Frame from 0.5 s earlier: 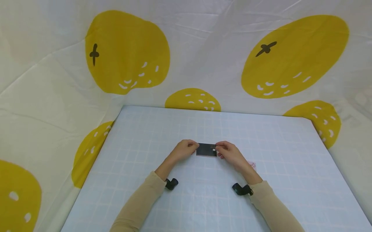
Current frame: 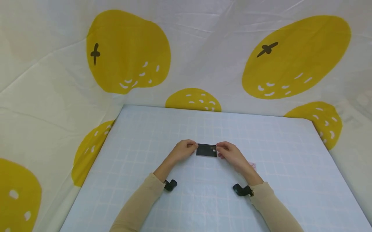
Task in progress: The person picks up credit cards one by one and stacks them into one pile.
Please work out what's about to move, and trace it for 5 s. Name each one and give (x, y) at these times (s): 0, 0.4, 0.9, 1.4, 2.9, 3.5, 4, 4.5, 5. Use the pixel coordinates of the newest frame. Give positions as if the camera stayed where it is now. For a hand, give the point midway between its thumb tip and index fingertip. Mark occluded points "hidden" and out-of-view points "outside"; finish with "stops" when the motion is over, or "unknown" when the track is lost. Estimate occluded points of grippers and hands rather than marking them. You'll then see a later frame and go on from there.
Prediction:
pink patterned credit card: (249, 166) hidden hidden hidden (246, 166) (246, 166) (248, 164) (247, 163) (241, 156)
left hand: (197, 146) (197, 147) (203, 154) (221, 158) (239, 166) (239, 166) (240, 163) (239, 160) (233, 152)
right hand: (217, 147) (221, 148) (226, 153) (237, 157) (255, 168) (256, 169) (256, 167) (256, 166) (252, 158)

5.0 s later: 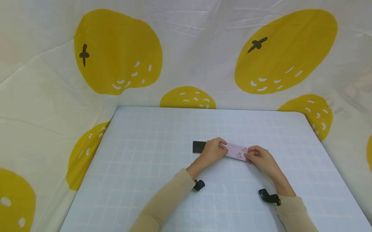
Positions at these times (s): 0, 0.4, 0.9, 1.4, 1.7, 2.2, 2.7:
pink patterned credit card: (236, 151) (226, 147) (212, 143) (204, 144) (202, 145) stops
left hand: (228, 148) (218, 144) (203, 141) (193, 141) (192, 143) stops
right hand: (247, 154) (237, 149) (223, 143) (216, 144) (214, 146) stops

